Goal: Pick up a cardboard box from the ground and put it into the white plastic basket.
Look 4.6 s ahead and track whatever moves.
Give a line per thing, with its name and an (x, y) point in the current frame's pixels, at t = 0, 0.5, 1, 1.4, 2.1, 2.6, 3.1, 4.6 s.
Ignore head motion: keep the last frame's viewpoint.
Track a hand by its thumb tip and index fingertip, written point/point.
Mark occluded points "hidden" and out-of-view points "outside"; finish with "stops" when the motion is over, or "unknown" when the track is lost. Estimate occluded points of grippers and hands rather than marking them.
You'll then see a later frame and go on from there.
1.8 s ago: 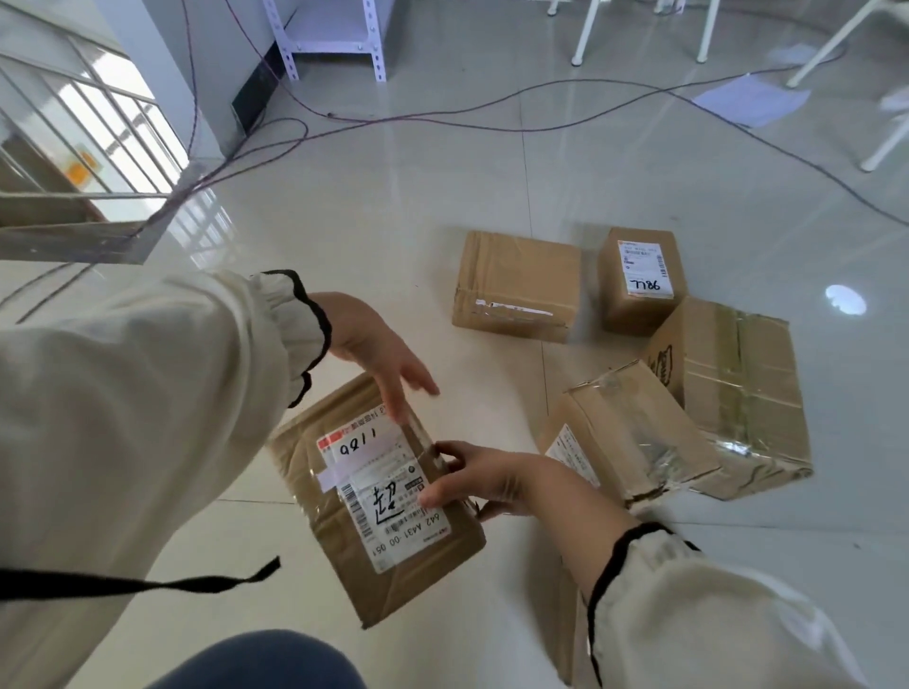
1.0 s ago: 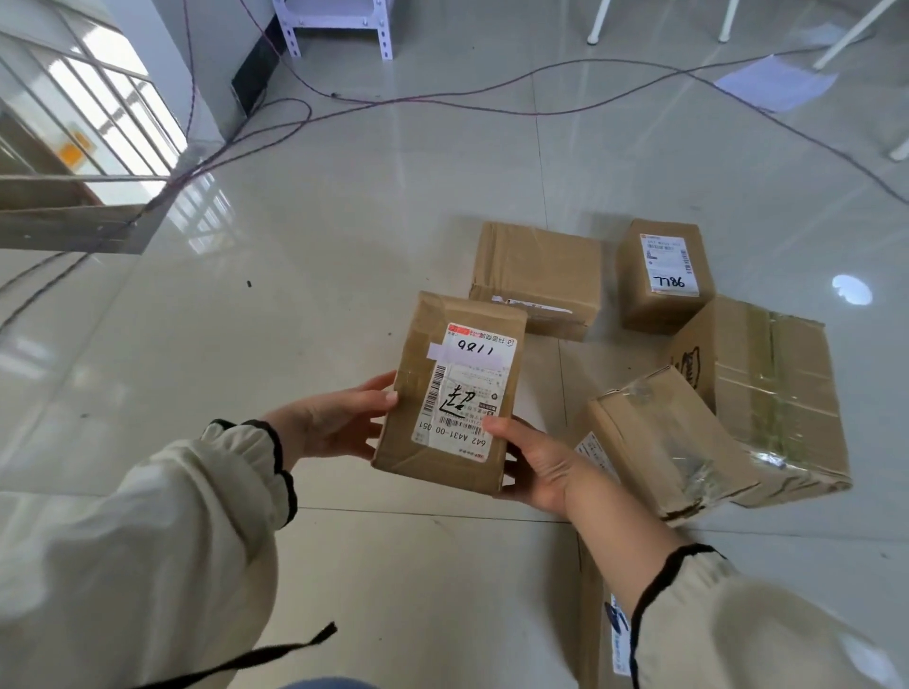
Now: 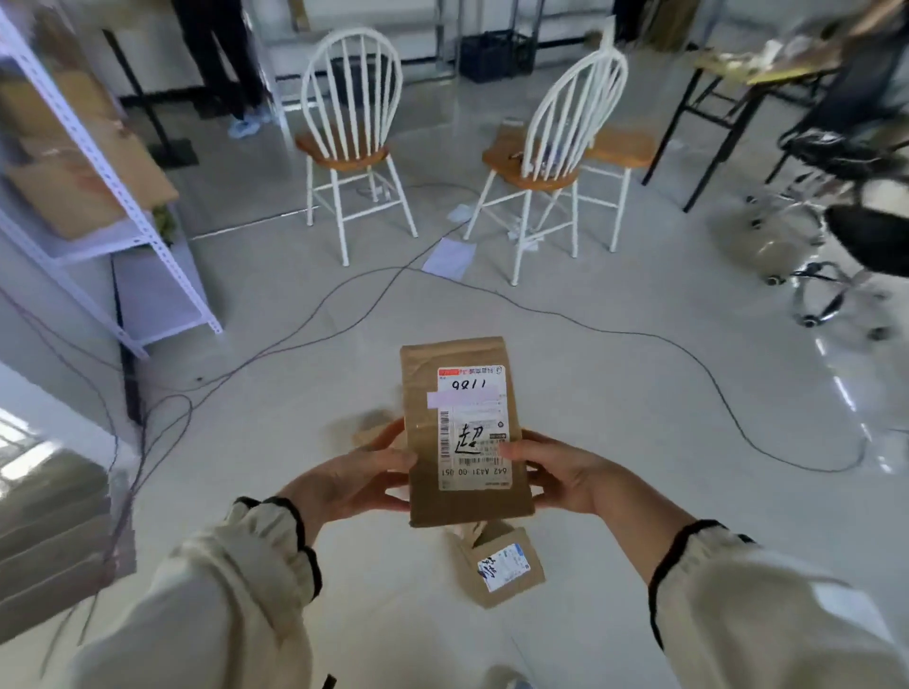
cardboard box with red-edged label marked 0011: (466, 430) outside hidden hidden hidden hidden hidden hidden
left hand: (426, 471)/(424, 420) outside/(863, 614) unknown
right hand: (492, 453)/(485, 439) outside unknown

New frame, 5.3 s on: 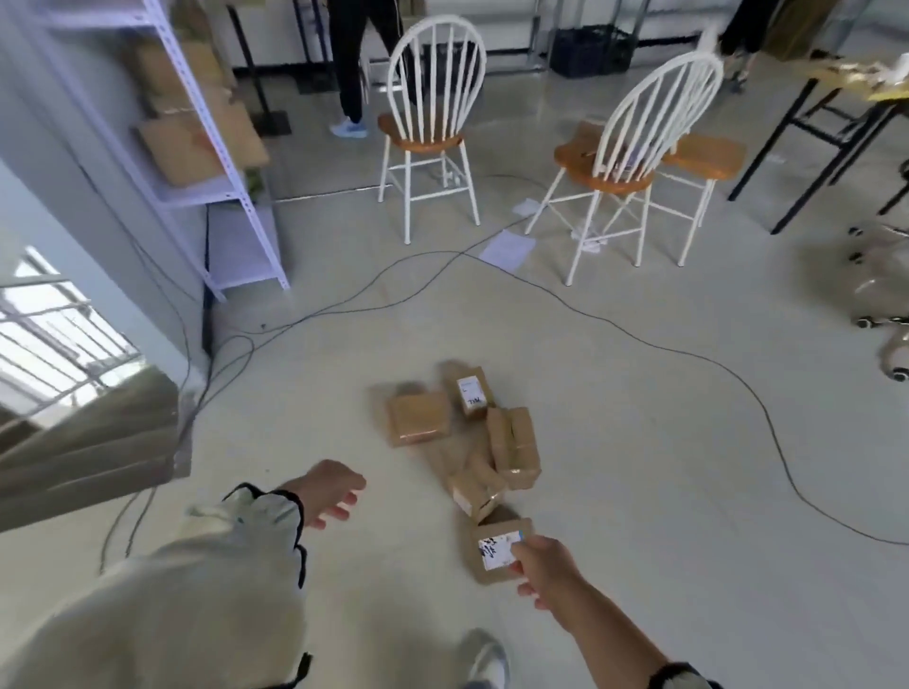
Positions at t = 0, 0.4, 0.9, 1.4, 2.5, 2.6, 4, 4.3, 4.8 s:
taped cardboard box with white printed label: (476, 487) (476, 487) (477, 485) (478, 489) (527, 354) (536, 346) outside hidden hidden
left hand: (363, 483)/(360, 490) (443, 479)/(446, 481) (459, 458)/(459, 462) (462, 461)/(462, 472) (487, 301)/(500, 319) (493, 286)/(506, 303) outside unknown
right hand: (519, 559)/(510, 560) (523, 498)/(519, 498) (509, 503)/(503, 505) (496, 496)/(489, 500) (589, 350)/(568, 352) (598, 335)/(573, 343) outside unknown

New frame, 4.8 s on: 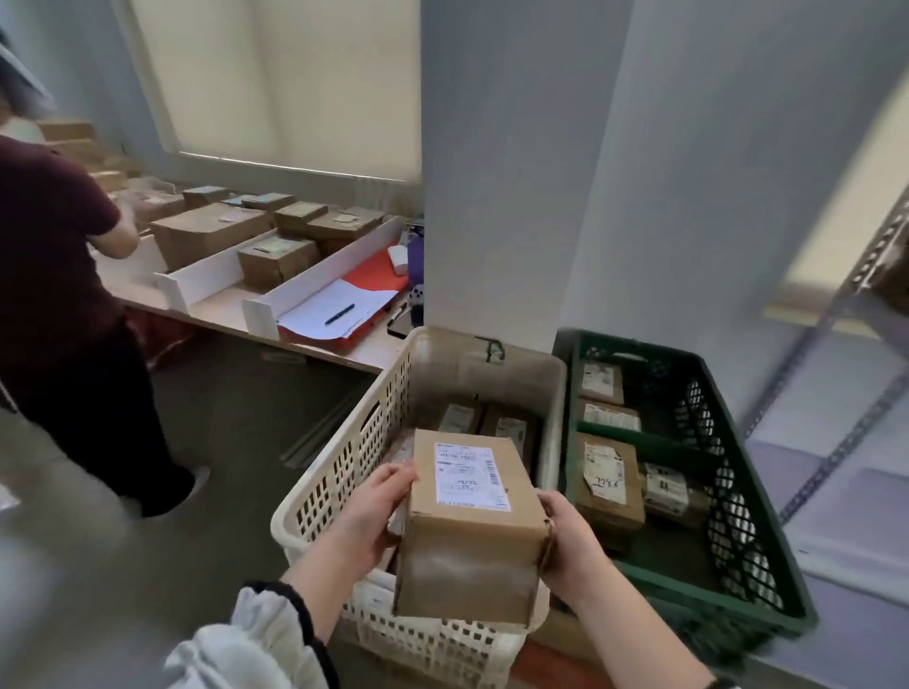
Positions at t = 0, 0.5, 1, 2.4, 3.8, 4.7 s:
taped cardboard box with white printed label: (472, 523) (442, 462) (410, 525) (424, 547) stops
left hand: (422, 470)/(428, 481) (407, 434)/(416, 414) (399, 482)/(399, 471) (381, 407)/(375, 411) unknown
right hand: (526, 492)/(505, 495) (476, 443)/(475, 449) (442, 501)/(444, 509) (429, 420)/(437, 424) outside outside

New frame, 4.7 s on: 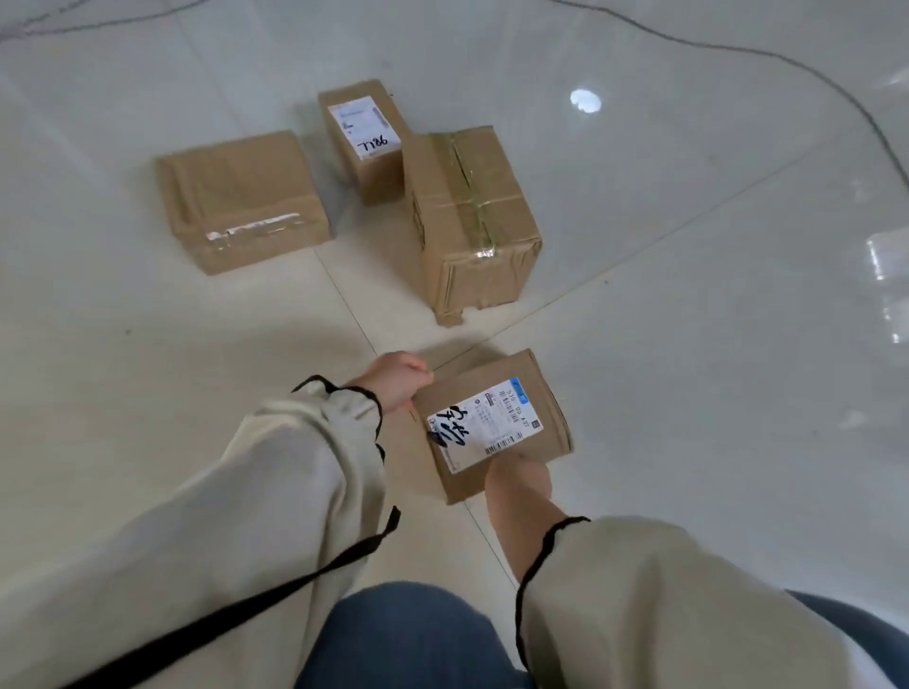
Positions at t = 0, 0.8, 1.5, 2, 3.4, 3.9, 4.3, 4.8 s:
flat cardboard box with blue-cornered scribbled label: (491, 425) (467, 379) (465, 380) (453, 385) hidden hidden hidden hidden
left hand: (433, 373)/(431, 371) (429, 404)/(409, 397) (423, 398)/(402, 407) (410, 404)/(386, 409) unknown
right hand: (512, 459)/(507, 467) (503, 388)/(529, 360) (496, 397)/(507, 391) (489, 399)/(496, 393) unknown

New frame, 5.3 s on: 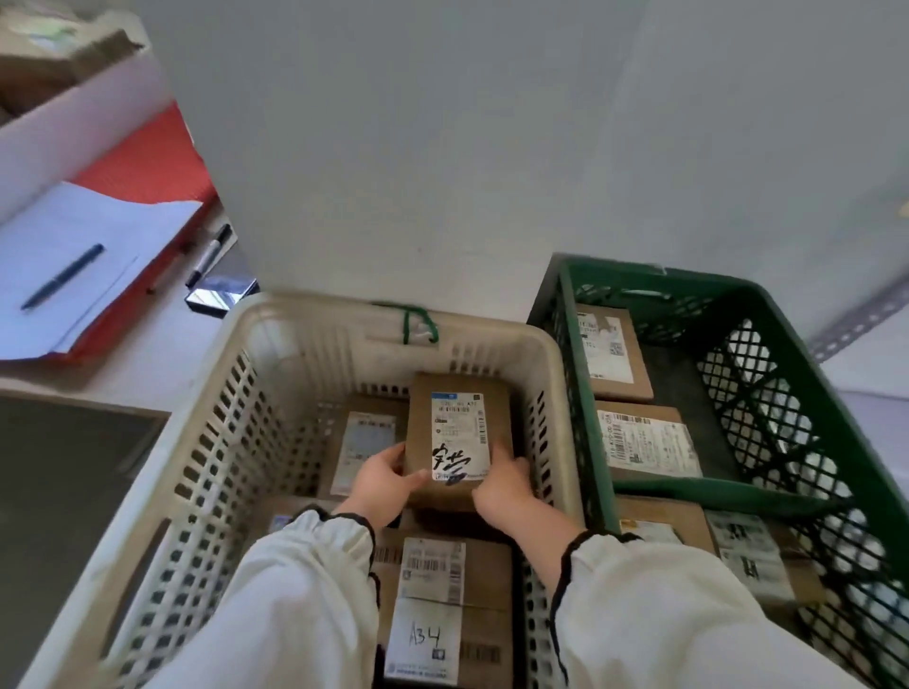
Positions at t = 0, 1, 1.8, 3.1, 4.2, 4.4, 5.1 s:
flat cardboard box with blue-cornered scribbled label: (459, 438) (454, 512) hidden hidden hidden hidden hidden
left hand: (428, 472)/(403, 443) (325, 453)/(307, 434) unknown
right hand: (478, 481)/(489, 446) (378, 448)/(414, 412) unknown

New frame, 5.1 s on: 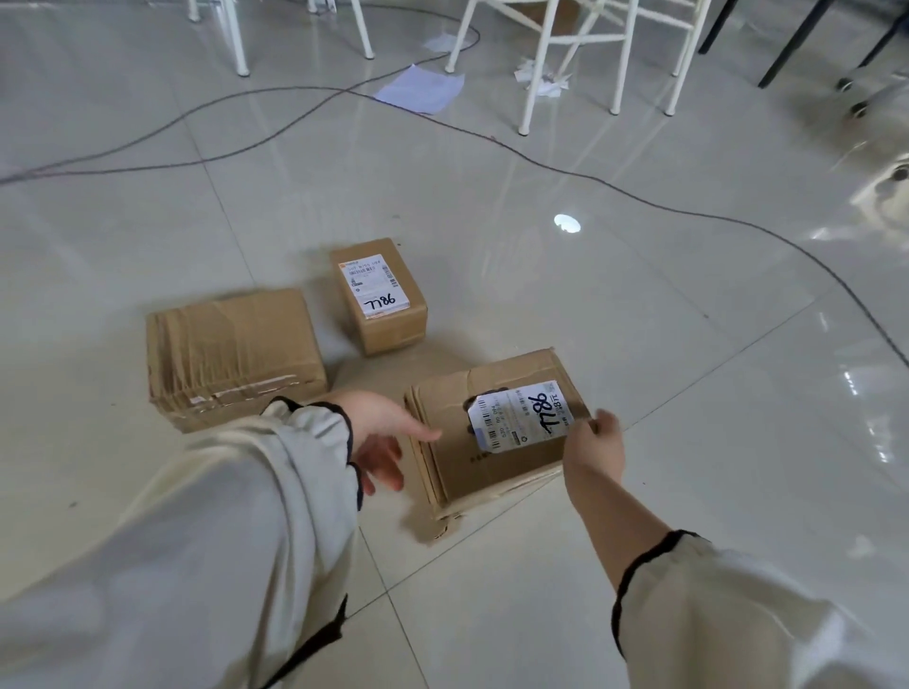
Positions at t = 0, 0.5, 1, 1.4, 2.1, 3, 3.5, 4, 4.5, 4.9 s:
large cardboard box with yellowish tape marked 7786: (497, 430) (487, 424) (461, 437) (460, 435) (656, 92) hidden hidden hidden hidden hidden
left hand: (442, 447)/(396, 462) (405, 383)/(381, 381) (433, 406)/(423, 410) (431, 409)/(423, 417) outside/(519, 85) unknown
right hand: (582, 431)/(594, 412) (612, 439)/(602, 462) (532, 432)/(519, 462) (507, 426)/(507, 433) (787, 121)/(717, 200) unknown

